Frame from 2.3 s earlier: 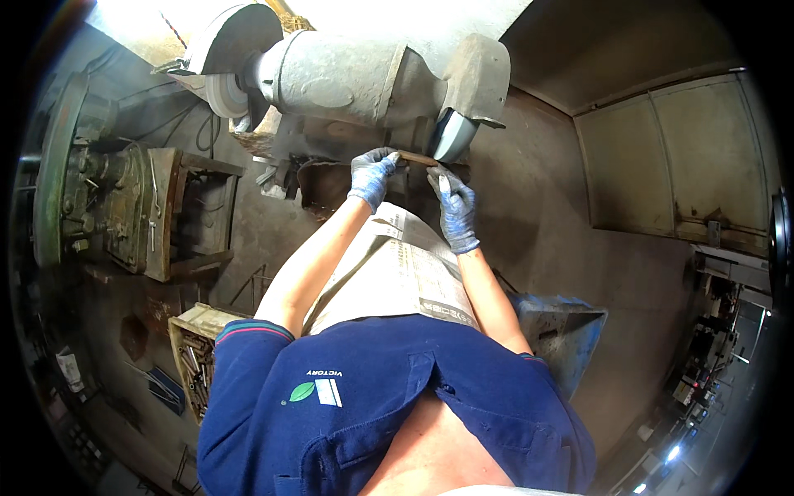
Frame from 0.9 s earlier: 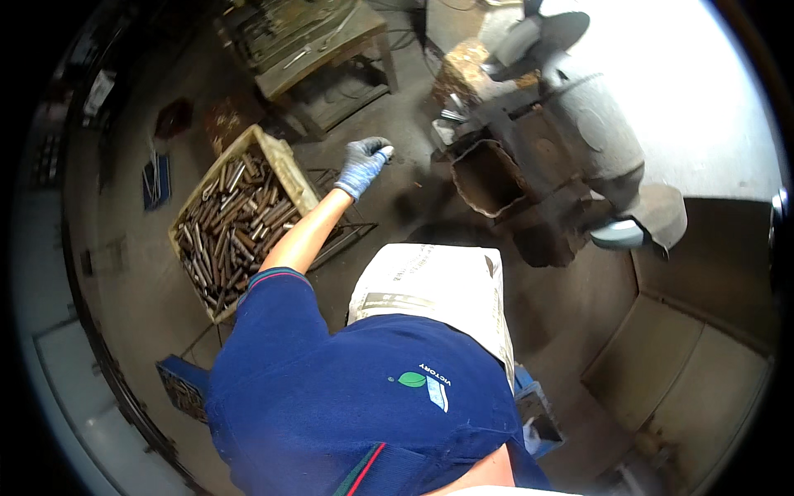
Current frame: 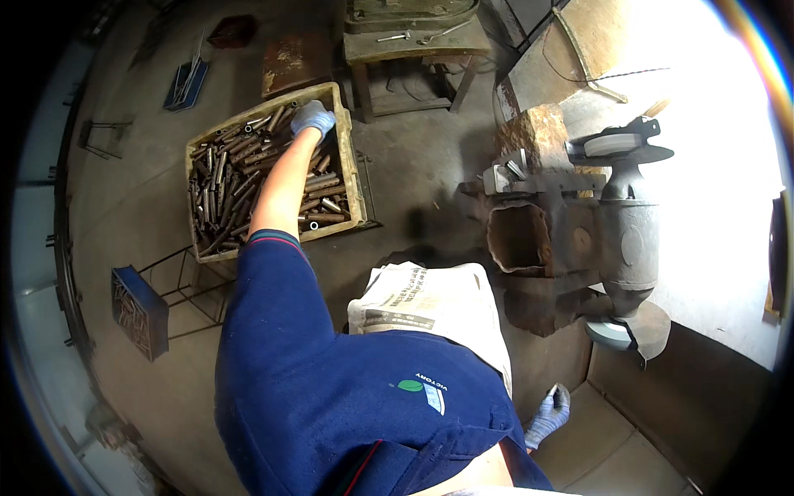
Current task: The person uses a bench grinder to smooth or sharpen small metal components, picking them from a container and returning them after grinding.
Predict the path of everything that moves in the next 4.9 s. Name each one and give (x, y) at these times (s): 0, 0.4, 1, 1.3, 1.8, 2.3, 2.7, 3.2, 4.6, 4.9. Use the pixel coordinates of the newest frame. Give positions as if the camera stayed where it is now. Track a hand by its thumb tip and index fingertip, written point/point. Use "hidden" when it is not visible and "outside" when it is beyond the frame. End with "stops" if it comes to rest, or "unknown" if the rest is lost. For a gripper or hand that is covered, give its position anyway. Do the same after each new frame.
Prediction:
rusty perforated metal tube: hidden hidden (482, 208) (548, 319) (564, 342) (571, 341) (574, 330) (571, 329) (572, 305) (573, 322)
left hand: (331, 114)/(320, 112) (326, 111)/(316, 110) (463, 203)/(465, 195) (546, 303)/(544, 299) (566, 323)/(565, 321) (569, 321)/(570, 320) (569, 310)/(570, 310) (569, 318)/(570, 320) (572, 291)/(571, 293) (567, 302)/(569, 303)
right hand: (553, 389)/(556, 388) (535, 390)/(539, 387) (521, 347)/(537, 330) (529, 344)/(551, 340) (550, 362)/(559, 357) (552, 360)/(566, 359) (558, 351)/(571, 346) (563, 353)/(568, 347) (566, 329)/(566, 321) (557, 346)/(570, 341)

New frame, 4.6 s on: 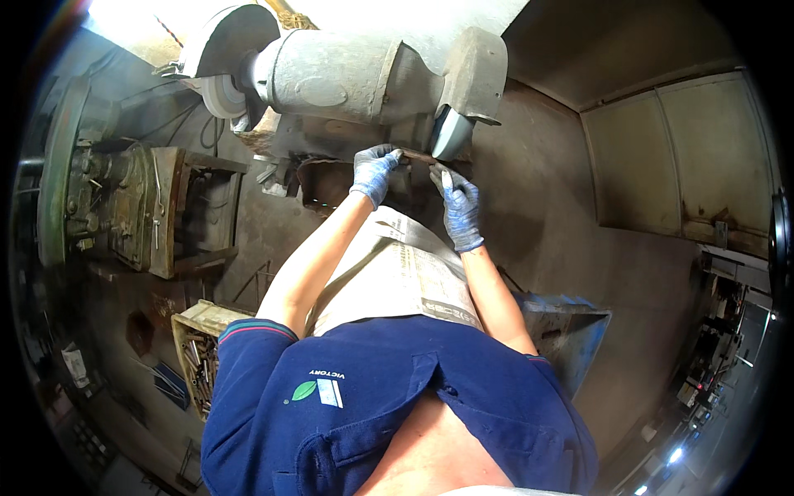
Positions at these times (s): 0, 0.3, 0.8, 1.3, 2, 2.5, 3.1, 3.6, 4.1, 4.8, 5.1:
rusty perforated metal tube: (418, 156) (419, 180) (431, 206) (436, 182) (430, 162) (441, 165) (419, 157) (426, 198) (444, 249) (438, 184) (440, 165)
left hand: (401, 152)/(404, 152) (391, 181)/(396, 175) (403, 181)/(401, 191) (408, 179)/(411, 175) (413, 157)/(415, 157) (422, 158)/(425, 160) (401, 151)/(405, 153) (394, 197)/(399, 189) (412, 237)/(416, 228) (417, 179)/(420, 175) (424, 161)/(426, 161)
right hand: (443, 175)/(437, 168) (438, 213)/(440, 193) (433, 267)/(449, 227) (451, 219)/(453, 200) (450, 184)/(449, 175) (462, 184)/(457, 177) (447, 177)/(438, 170) (436, 239)/(442, 217) (439, 309)/(457, 274) (459, 208)/(455, 197) (461, 182)/(459, 177)

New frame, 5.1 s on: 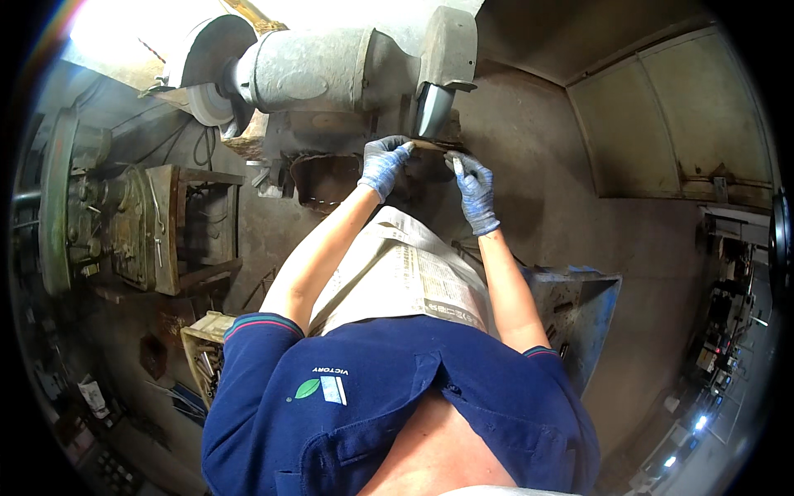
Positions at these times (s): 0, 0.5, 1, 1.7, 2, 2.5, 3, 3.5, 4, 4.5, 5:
rusty perforated metal tube: (429, 145) (410, 139) (447, 192) (551, 332) hidden hidden hidden hidden hidden hidden hidden
rusty perforated metal tube: hidden hidden hidden hidden hidden hidden hidden (239, 255) (399, 195) (422, 190) (423, 160)
left hand: (413, 143)/(414, 143) (391, 135)/(395, 137) (413, 186)/(417, 177) (352, 203)/(354, 197) (288, 230)/(293, 230) (221, 366)/(222, 366) (217, 341)/(215, 343) (236, 273)/(232, 264) (373, 198)/(383, 190) (400, 186)/(406, 185) (394, 158)/(399, 151)
right hand: (452, 160)/(449, 156) (435, 156)/(429, 149) (452, 250)/(468, 214) (546, 324)/(554, 327) (525, 254)/(525, 243) (433, 219)/(428, 209) (441, 219)/(437, 209) (390, 242)/(378, 222) (398, 227)/(413, 207) (422, 220)/(435, 202) (445, 182)/(438, 172)

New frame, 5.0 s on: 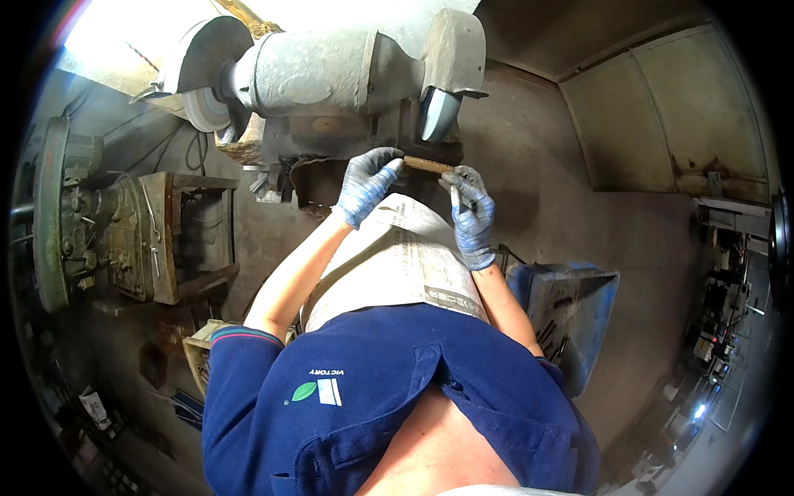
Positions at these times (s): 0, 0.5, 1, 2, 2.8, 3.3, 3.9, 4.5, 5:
rusty perforated metal tube: (428, 165) (432, 156) (440, 151) (428, 149) (424, 180) (430, 170) (436, 152) (408, 144) (439, 150)
left hand: (400, 163)/(403, 156) (408, 157)/(412, 153) (423, 151)/(427, 148) (406, 142)/(408, 145) (394, 163)/(395, 171) (405, 170)/(407, 166) (418, 153)/(420, 150) (388, 143)/(391, 142) (418, 143)/(420, 145)
right hand: (451, 187)/(444, 177) (455, 177)/(449, 166) (466, 167)/(463, 160) (450, 161)/(442, 160) (435, 226)/(444, 191) (458, 198)/(450, 181) (461, 169)/(457, 162) (434, 160)/(427, 154) (464, 159)/(454, 160)

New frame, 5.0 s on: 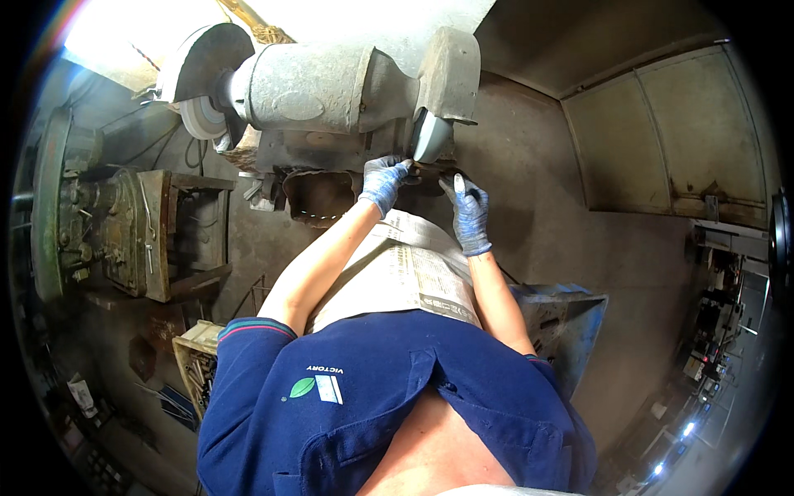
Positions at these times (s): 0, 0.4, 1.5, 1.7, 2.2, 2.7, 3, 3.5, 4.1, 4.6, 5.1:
rusty perforated metal tube: (431, 169) (409, 161) (446, 243) (463, 255) hidden hidden hidden hidden hidden hidden hidden
rusty perforated metal tube: hidden hidden hidden hidden hidden hidden hidden hidden hidden (219, 309) (364, 222)
left hand: (411, 160)/(412, 162) (390, 157)/(393, 159) (415, 239)/(419, 228) (431, 251)/(435, 241) (360, 218)/(359, 212) (242, 229)/(240, 226) (190, 294)/(189, 289) (212, 357)/(210, 357) (204, 350)/(202, 345) (221, 324)/(216, 310) (379, 250)/(377, 232)
right hand: (455, 179)/(445, 178) (436, 177)/(424, 178) (453, 288)/(465, 263) (471, 300)/(484, 276) (528, 348)/(535, 346) (414, 279)/(424, 265) (441, 269)/(437, 261) (415, 243)/(412, 240) (432, 254)/(428, 248) (380, 277)/(369, 266) (364, 268)/(361, 246)

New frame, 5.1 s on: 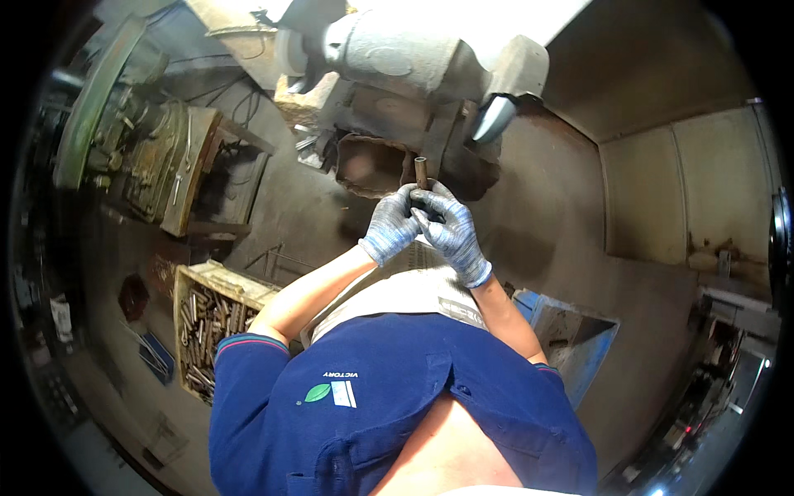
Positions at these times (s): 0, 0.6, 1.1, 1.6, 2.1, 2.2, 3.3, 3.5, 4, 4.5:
rusty perforated metal tube: (421, 177) (452, 204) (449, 179) (463, 173) (483, 155) (481, 155) (481, 158) (472, 153) (451, 152) (470, 171)
left hand: (427, 209)/(428, 194) (435, 196)/(438, 190) (426, 172)/(429, 171) (439, 167)/(444, 163) (462, 150)/(465, 149) (465, 151)/(467, 150) (463, 146)/(466, 148) (456, 144)/(459, 145) (431, 146)/(435, 144) (445, 152)/(443, 159)
right hand: (413, 218)/(414, 198) (490, 200)/(469, 212) (453, 213)/(464, 194) (474, 204)/(476, 190) (496, 178)/(495, 170) (500, 178)/(497, 169) (498, 173)/(491, 171) (494, 168)/(485, 166) (468, 180)/(465, 168) (466, 222)/(484, 188)

